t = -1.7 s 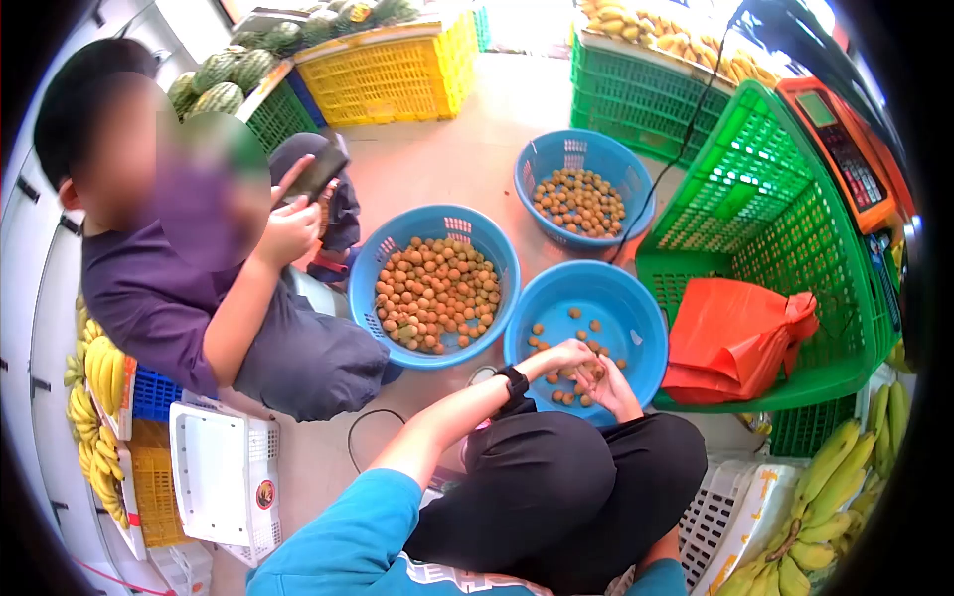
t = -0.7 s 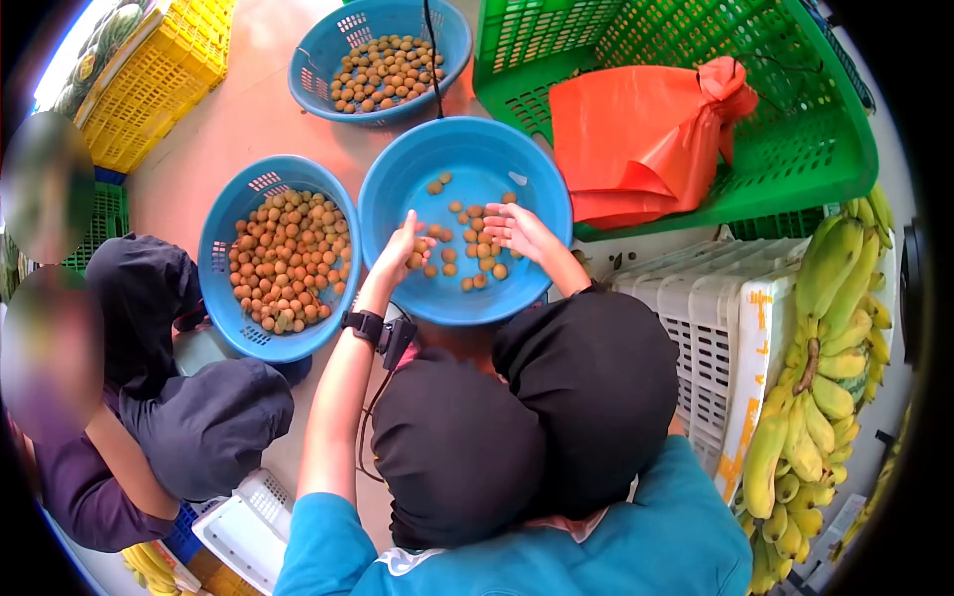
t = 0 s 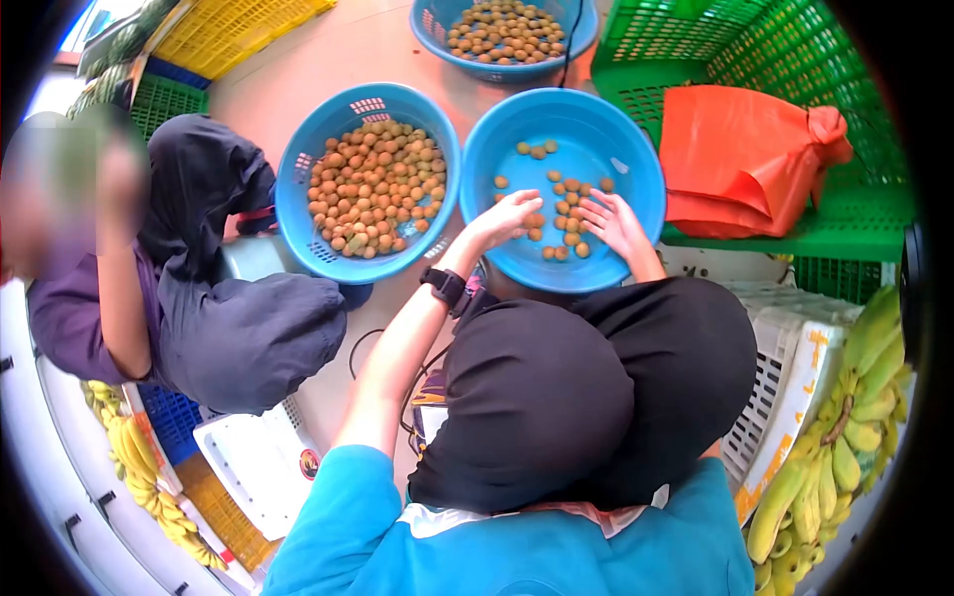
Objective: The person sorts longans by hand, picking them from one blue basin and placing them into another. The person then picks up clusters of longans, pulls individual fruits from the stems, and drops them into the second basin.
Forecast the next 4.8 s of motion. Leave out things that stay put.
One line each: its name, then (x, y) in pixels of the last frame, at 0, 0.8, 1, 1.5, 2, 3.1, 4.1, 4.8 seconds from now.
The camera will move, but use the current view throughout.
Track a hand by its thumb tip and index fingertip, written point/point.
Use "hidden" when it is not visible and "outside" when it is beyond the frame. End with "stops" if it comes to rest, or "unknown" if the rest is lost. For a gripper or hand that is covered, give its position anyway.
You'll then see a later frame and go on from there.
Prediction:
handful of longans: hidden hidden hidden hidden (404, 232) (460, 148) (515, 225) hidden
left hand: (539, 196)/(536, 191) (402, 210)/(397, 194) (405, 211)/(399, 194) (421, 226)/(411, 218) (418, 232)/(410, 230) (454, 109)/(474, 102) (507, 185)/(516, 188) (427, 215)/(409, 199)

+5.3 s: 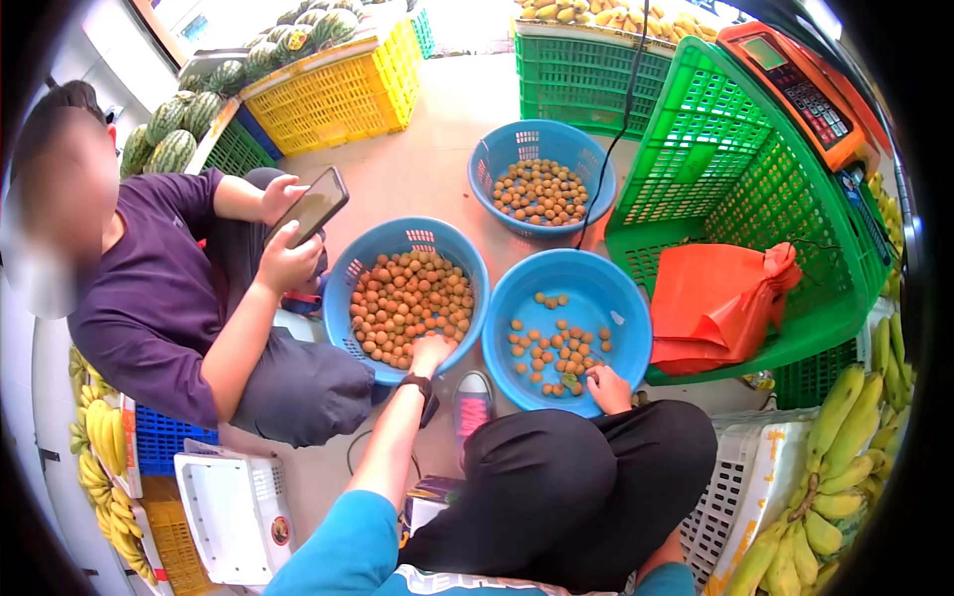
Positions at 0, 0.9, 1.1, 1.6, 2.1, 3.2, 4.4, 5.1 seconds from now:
handful of longans: hidden (429, 327) (438, 321) (565, 351) (574, 368) hidden hidden hidden
left hand: (451, 339)/(444, 340) (433, 317)/(433, 314) (429, 301)/(436, 296) (575, 337)/(575, 332) (545, 335)/(549, 336) (414, 312)/(409, 293) (448, 347)/(437, 341) (446, 340)/(437, 340)
right hand: (589, 375)/(591, 370) (590, 371)/(593, 369) (592, 362)/(588, 360) (580, 314)/(560, 326) (583, 349)/(572, 352) (580, 379)/(581, 378) stops

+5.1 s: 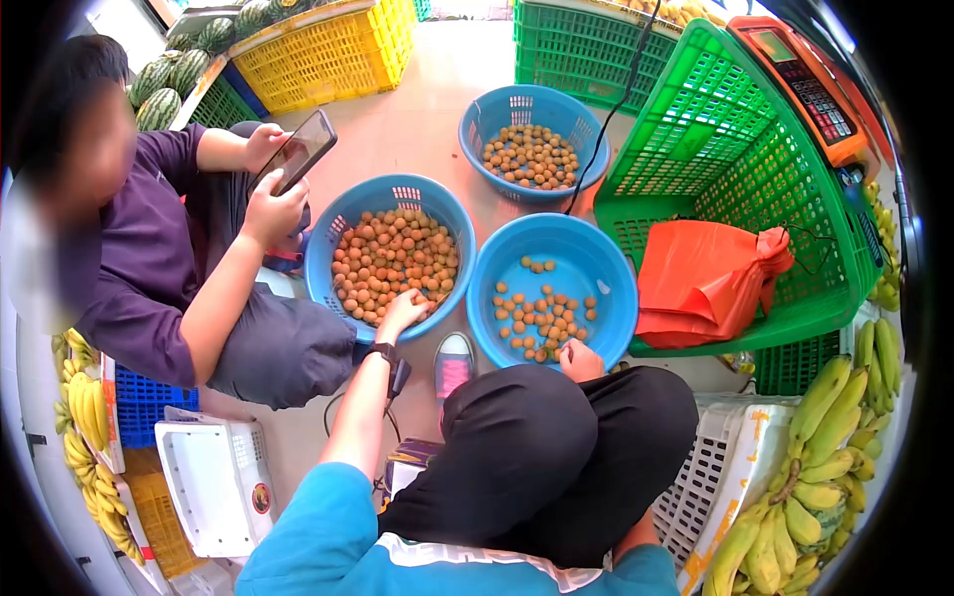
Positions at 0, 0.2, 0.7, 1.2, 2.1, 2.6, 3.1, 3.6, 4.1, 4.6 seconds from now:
longan cluster with stem: (419, 299) (422, 299) (429, 299) (422, 269) (515, 299) (526, 325) (533, 333) stops
left hand: (430, 300)/(420, 300) (434, 300)/(427, 299) (438, 303)/(429, 304) (412, 246)/(423, 244) (532, 263)/(541, 279) (530, 283)/(546, 297) (513, 282)/(522, 281) (455, 260)/(448, 242) (453, 274)/(451, 246) (457, 251)/(453, 256)
right hand: (565, 345)/(567, 346) (564, 345)/(567, 346) (565, 345)/(568, 346) (565, 344)/(568, 346) (540, 278)/(539, 269) (555, 298)/(534, 305) (551, 317)/(546, 317) (548, 327)/(542, 323) (547, 331)/(541, 327) (547, 333)/(540, 330)

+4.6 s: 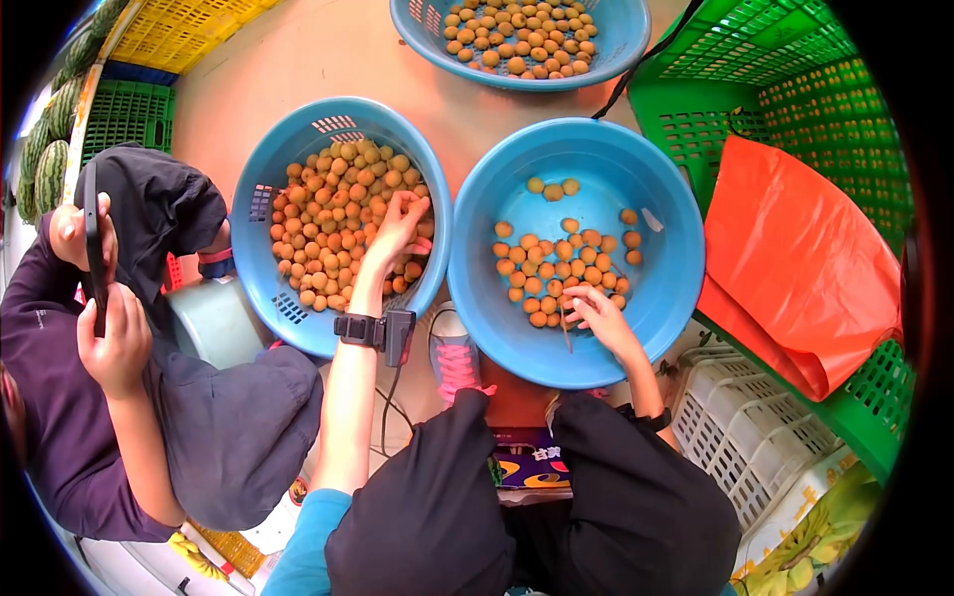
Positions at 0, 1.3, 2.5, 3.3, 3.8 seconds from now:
handful of longans: (411, 209) (546, 251) hidden hidden hidden
handful of longans: hidden hidden hidden (409, 259) (378, 219)
left hand: (426, 196)/(424, 199) (545, 266)/(573, 247) (423, 249)/(409, 229) (424, 247)/(430, 251) (349, 197)/(377, 197)
right hand: (575, 298)/(565, 289) (583, 236)/(542, 244) (565, 275)/(563, 263) (572, 277)/(564, 262) (578, 274)/(569, 261)

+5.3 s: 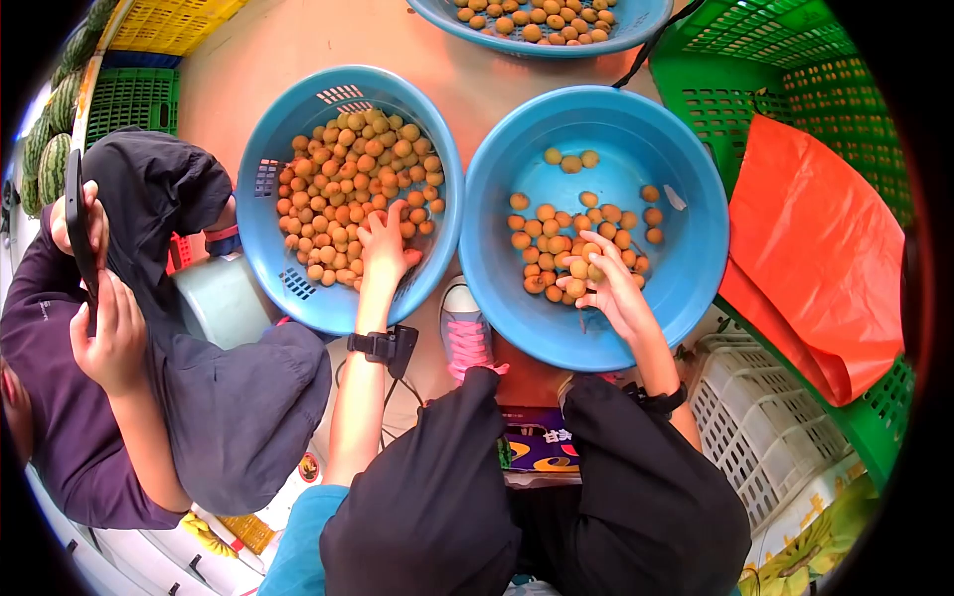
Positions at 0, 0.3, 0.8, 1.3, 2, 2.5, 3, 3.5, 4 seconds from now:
handful of longans: hidden (403, 237) (400, 249) (401, 252) (372, 208) (432, 214) (538, 234) (546, 235) (556, 242)
left hand: (411, 253)/(401, 198) (420, 253)/(412, 213) (415, 248)/(415, 231) (424, 252)/(415, 247) (350, 190)/(368, 178) (384, 182)/(427, 144) (524, 202)/(560, 184) (522, 204)/(553, 202) (544, 222)/(558, 203)
right hand: (597, 249)/(583, 231) (597, 252)/(583, 233) (596, 253)/(583, 235) (590, 254)/(576, 237) (598, 270)/(602, 235) (565, 203)/(522, 202) (588, 191)/(553, 190) (611, 203)/(572, 198) (602, 217)/(579, 208)

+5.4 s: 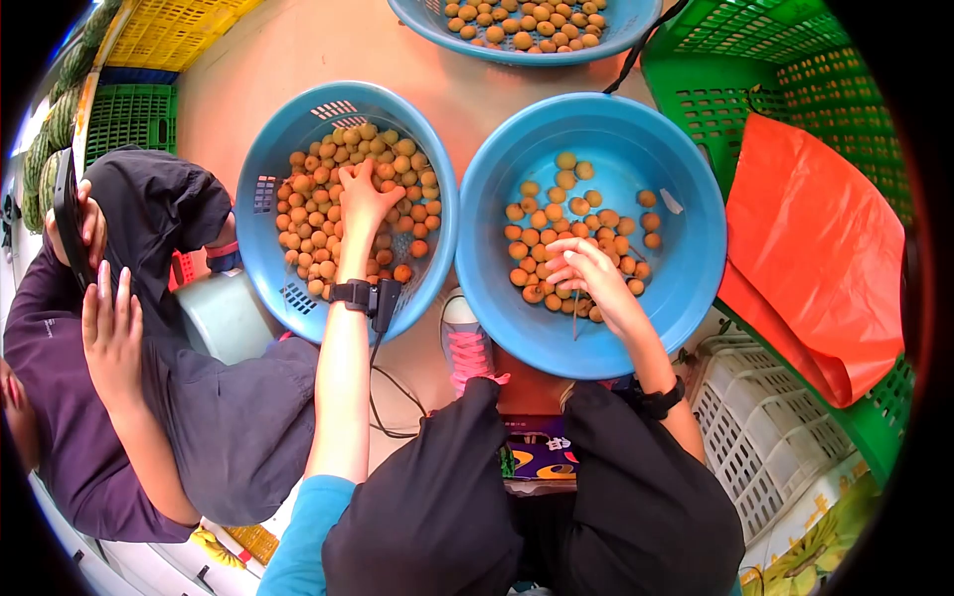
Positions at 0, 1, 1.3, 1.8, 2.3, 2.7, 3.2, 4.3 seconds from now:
handful of longans: (362, 176) (516, 214) (489, 206) (493, 231) (517, 232) (511, 224) (497, 221) (525, 234)
single longan: hidden (559, 281) (576, 270) hidden hidden hidden hidden hidden
single longan: hidden hidden hidden (498, 262) (507, 254) (535, 253) (586, 260) hidden
left hand: (398, 183)/(372, 159) (504, 179)/(526, 165) (478, 179)/(505, 169) (475, 192)/(506, 180) (507, 206)/(524, 178) (512, 205)/(526, 189) (486, 211)/(499, 186) (514, 244)/(546, 184)
right hand: (568, 248)/(550, 247) (570, 224)/(529, 243) (573, 246)/(561, 254) (572, 239)/(549, 229) (569, 219)/(525, 235) (522, 263)/(539, 229) (581, 267)/(572, 244) (699, 328)/(711, 291)

